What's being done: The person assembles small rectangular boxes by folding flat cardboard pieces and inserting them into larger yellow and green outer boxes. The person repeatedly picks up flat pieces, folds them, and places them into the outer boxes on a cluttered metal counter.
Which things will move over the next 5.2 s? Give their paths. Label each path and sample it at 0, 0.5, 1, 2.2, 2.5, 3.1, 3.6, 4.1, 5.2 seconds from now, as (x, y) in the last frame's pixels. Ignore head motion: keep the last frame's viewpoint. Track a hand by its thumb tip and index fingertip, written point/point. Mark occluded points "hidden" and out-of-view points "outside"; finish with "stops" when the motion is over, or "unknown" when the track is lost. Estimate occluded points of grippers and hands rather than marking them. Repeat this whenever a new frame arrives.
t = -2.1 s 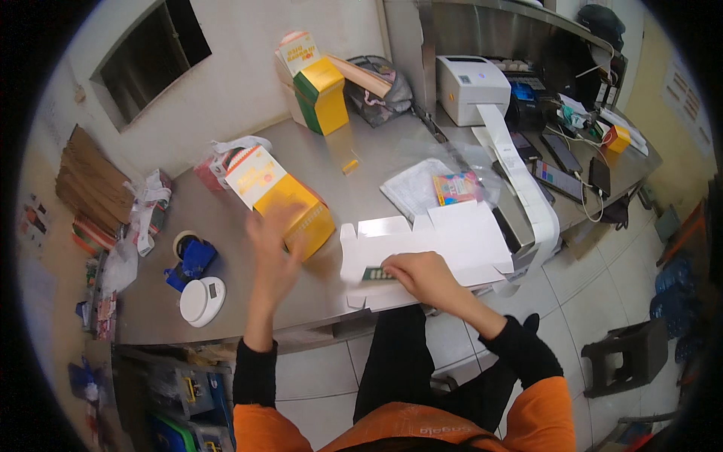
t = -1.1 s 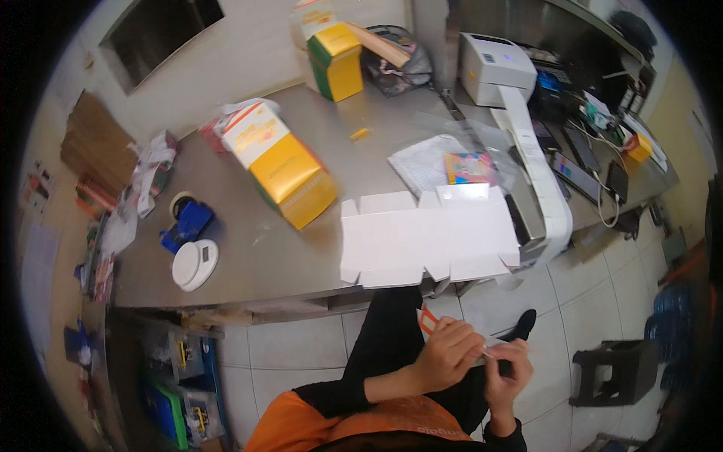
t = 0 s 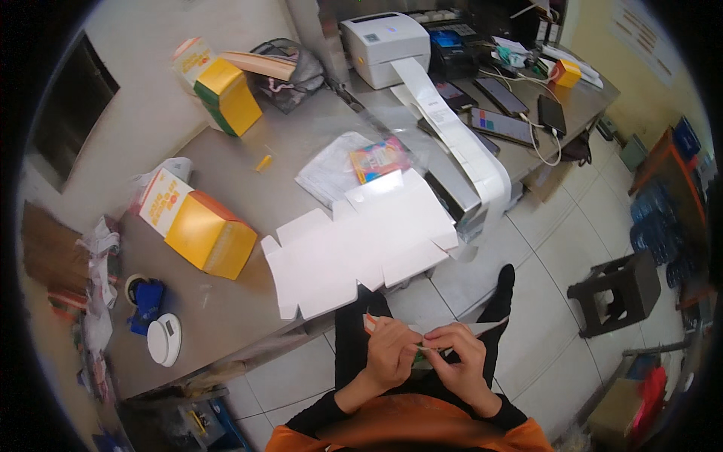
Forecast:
yellow, green and orange folding carton: (425, 348) (438, 336) (387, 340) (405, 337) (411, 336) (428, 343) (457, 327) (449, 341) (452, 349)
left hand: (419, 341)/(418, 340) (440, 346)/(399, 308) (445, 346)/(443, 338) (446, 360)/(460, 348) (445, 363)/(463, 353) (449, 388)/(462, 381) (422, 325)/(431, 326) (390, 299)/(421, 292) (448, 346)/(449, 344)
right hand: (424, 349)/(430, 343) (478, 328)/(461, 338) (461, 326)/(463, 325) (462, 352)/(454, 351) (461, 360)/(454, 354) (453, 384)/(440, 376) (491, 325)/(493, 308) (474, 353)/(475, 337) (466, 362)/(464, 354)

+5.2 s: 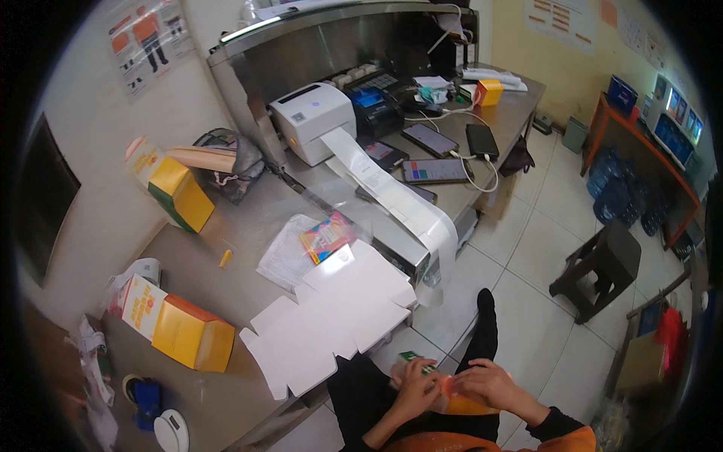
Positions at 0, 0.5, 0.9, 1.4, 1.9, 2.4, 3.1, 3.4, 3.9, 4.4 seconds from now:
yellow, green and orange folding carton: (444, 388) (440, 398) (442, 408) (427, 389) (417, 378) (417, 378) (435, 373) (446, 385) (435, 364) (424, 383)
left hand: (441, 385)/(441, 383) (439, 413)/(444, 403) (446, 424)/(452, 417) (424, 397)/(426, 384) (442, 403)/(441, 396) (439, 395)/(436, 390) (396, 375)/(403, 367) (419, 387)/(421, 383) (423, 384)/(422, 385) (415, 415)/(413, 406)
right hand: (460, 395)/(455, 389) (458, 406)/(459, 399) (457, 423)/(456, 414) (462, 373)/(462, 369) (450, 388)/(449, 387) (450, 384)/(443, 381) (461, 367)/(459, 355) (448, 386)/(444, 378) (436, 390)/(434, 388) (419, 403)/(420, 397)

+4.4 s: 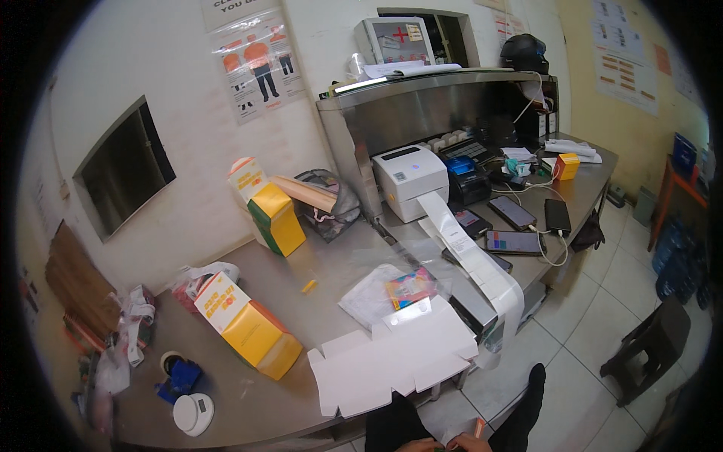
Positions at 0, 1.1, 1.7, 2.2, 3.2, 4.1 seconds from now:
yellow, green and orange folding carton: (461, 435) (456, 435) (440, 433) (458, 445) (468, 412) (451, 447)
left hand: outside outside/(422, 449) (413, 424)/(417, 425) (425, 442)/(427, 442) outside/(459, 445) outside/(447, 449)
right hand: outside/(452, 447) outside (468, 426)/(465, 411) (474, 424)/(476, 419) (457, 446)/(447, 442) (470, 437)/(464, 431)

